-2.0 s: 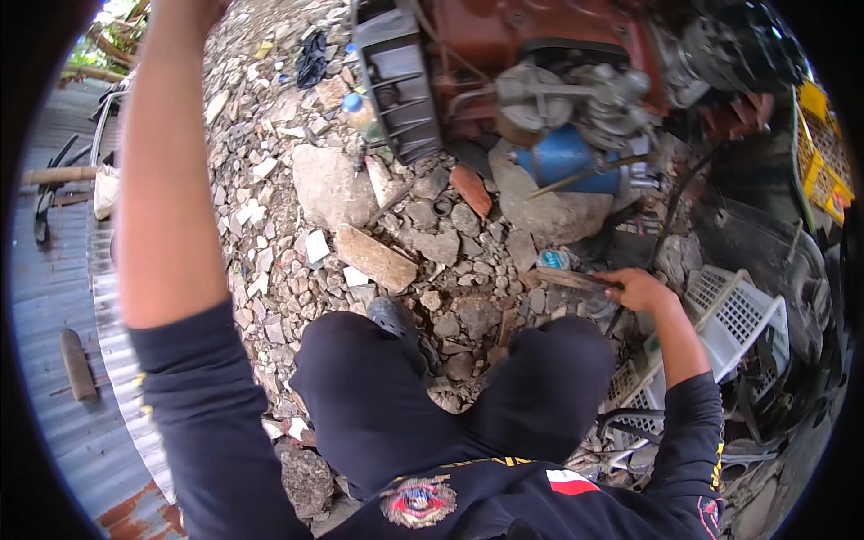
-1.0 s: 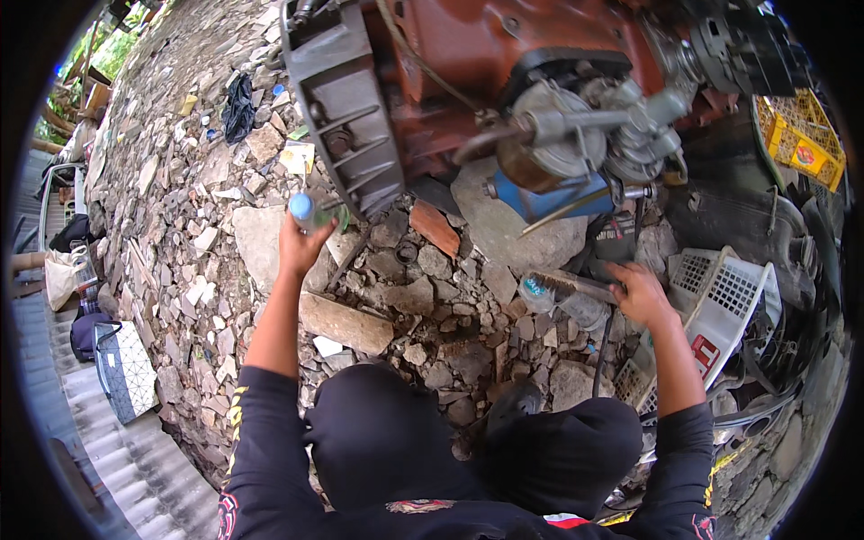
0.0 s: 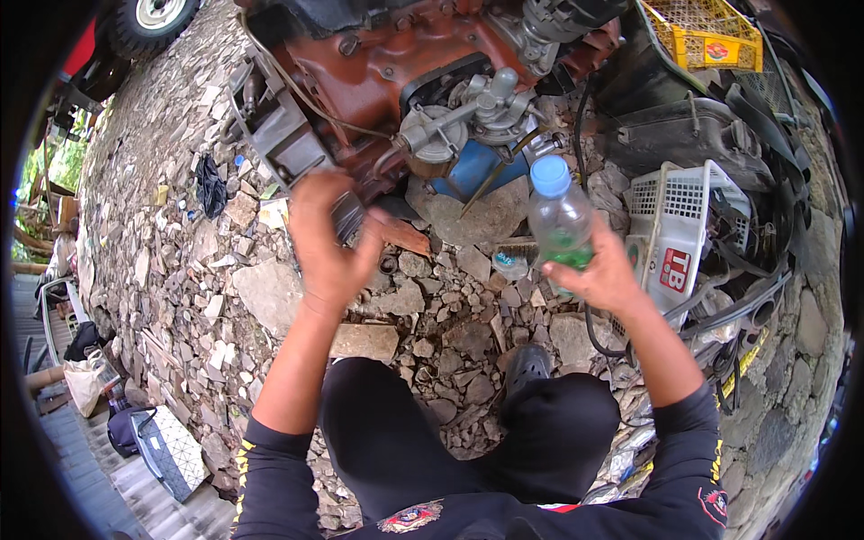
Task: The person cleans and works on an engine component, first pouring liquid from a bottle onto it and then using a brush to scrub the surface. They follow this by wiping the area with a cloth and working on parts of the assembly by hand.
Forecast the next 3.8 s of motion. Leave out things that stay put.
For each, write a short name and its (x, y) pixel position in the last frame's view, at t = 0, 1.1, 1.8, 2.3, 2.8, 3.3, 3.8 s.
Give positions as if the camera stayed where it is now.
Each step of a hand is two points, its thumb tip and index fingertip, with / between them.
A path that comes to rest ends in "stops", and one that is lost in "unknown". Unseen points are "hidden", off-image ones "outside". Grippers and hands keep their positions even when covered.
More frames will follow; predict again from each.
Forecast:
clear plastic bottle with blue cap and green liquid: (563, 224) (620, 158) (606, 135) (601, 134) (560, 117) (576, 160) (594, 170)
left hand: (378, 213)/(348, 179) (289, 103)/(245, 103) (285, 106)/(245, 104) stops
right hand: (547, 269)/(559, 205) (577, 184)/(621, 112) (596, 168)/(625, 101) (616, 178)/(631, 107) (580, 177)/(574, 97) (585, 214)/(589, 127) (582, 208)/(610, 144)

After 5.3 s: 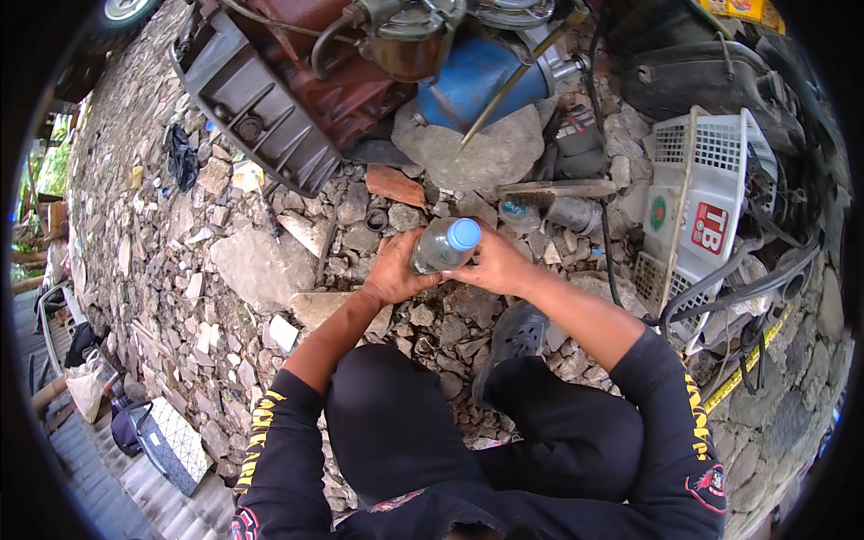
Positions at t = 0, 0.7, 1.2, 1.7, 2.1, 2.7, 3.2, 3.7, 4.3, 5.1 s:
clear plastic bottle with blue cap and green liquid: (443, 247) (274, 203) (278, 204) (286, 202) (244, 196) stops
wooden-handled wire brush: (558, 190) (538, 197) (556, 205) (613, 182) outside (604, 7) (664, 50) (624, 14) (690, 58) outside
left hand: (442, 279)/(426, 227) (308, 202)/(279, 198) (307, 207)/(275, 202) (304, 221)/(265, 211) (239, 144)/(200, 127) (262, 49)/(222, 26) (259, 55)/(222, 32) (233, 61)/(192, 60) (233, 60)/(197, 60) (237, 55)/(198, 56)
right hand: (447, 276)/(443, 227) (580, 212)/(578, 191) (580, 236)/(590, 212) (624, 232)/(637, 213) (561, 124)/(590, 72) (602, 107)/(629, 62) (632, 120)/(647, 65) (599, 107)/(621, 54) (607, 127)/(625, 71) (579, 132)/(596, 67)

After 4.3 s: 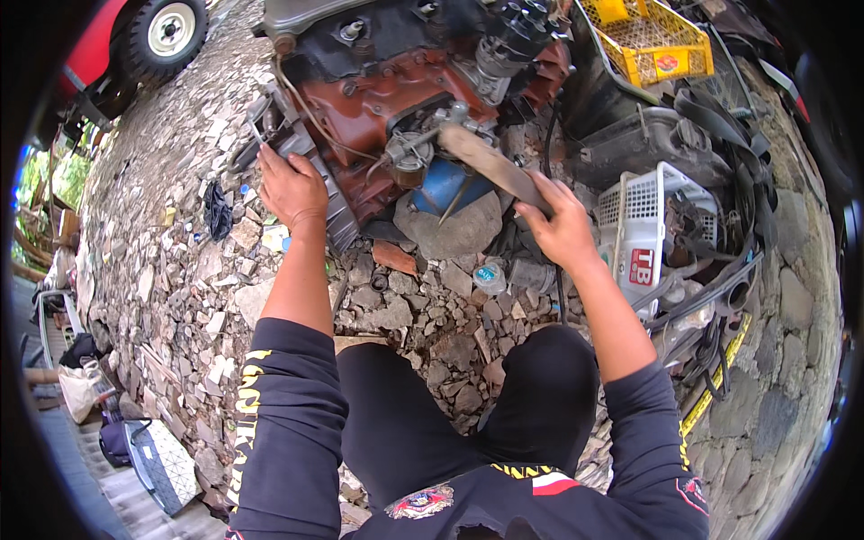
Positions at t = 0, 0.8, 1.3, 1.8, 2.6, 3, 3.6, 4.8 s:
wooden-handled wire brush: (497, 170) (467, 161) (437, 136) (466, 168) (439, 170) (425, 167) (429, 166) (406, 140)
right hand: (516, 202)/(526, 165) (491, 208)/(502, 169) (475, 183)/(481, 145) (487, 215)/(498, 177) (423, 228)/(455, 190) (410, 204)/(446, 161) (416, 211)/(450, 168) (424, 177)/(427, 144)

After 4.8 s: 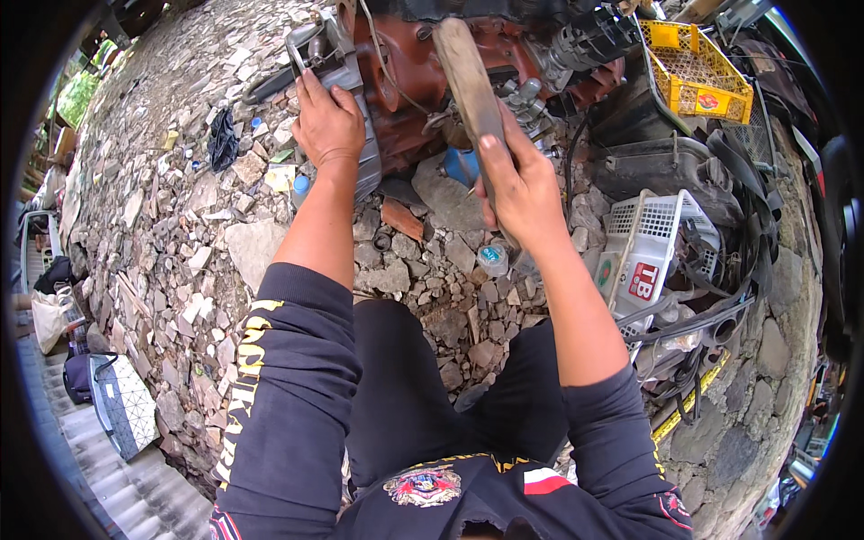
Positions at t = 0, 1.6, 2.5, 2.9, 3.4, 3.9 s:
wooden-handled wire brush: (475, 101) (514, 121) (461, 159) (492, 152) (476, 151) (521, 155)
right hand: (489, 143)/(491, 111) (536, 172)/(532, 144) (518, 179)/(497, 140) (545, 174)/(526, 134) (540, 170)/(514, 132) (560, 174)/(542, 137)

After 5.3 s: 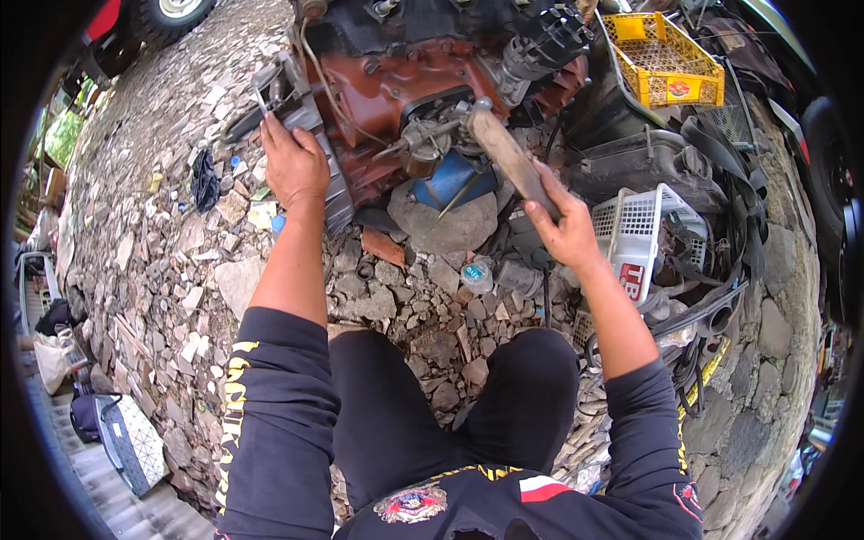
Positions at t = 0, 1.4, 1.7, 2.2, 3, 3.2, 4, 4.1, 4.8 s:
wooden-handled wire brush: (514, 165) (471, 110) (408, 108) (437, 102) (418, 108) (436, 100) (423, 114) (421, 116) (452, 110)
right hand: (516, 198)/(524, 155) (511, 150)/(497, 107) (462, 119)/(436, 92) (484, 111)/(453, 84) (473, 119)/(440, 92) (484, 113)/(456, 87) (481, 131)/(452, 98) (484, 128)/(455, 96) (492, 129)/(473, 101)

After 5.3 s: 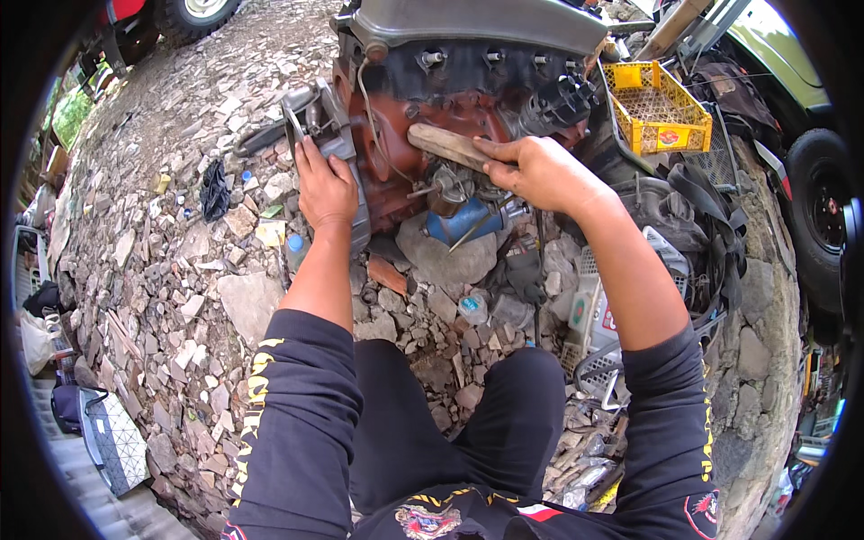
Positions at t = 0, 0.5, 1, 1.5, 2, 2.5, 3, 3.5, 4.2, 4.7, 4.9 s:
wooden-handled wire brush: (462, 151) (480, 156) (491, 161) (486, 164) (451, 167) (491, 170) (477, 163) (506, 186) (504, 162) (496, 211) (503, 191)
right hand: (496, 172)/(486, 148) (508, 177)/(496, 152) (507, 200)/(504, 164) (494, 208)/(500, 170) (477, 214)/(475, 171) (509, 214)/(507, 175) (506, 210)/(503, 172) (518, 222)/(514, 186) (496, 201)/(517, 174) (483, 230)/(513, 209) (491, 222)/(514, 201)

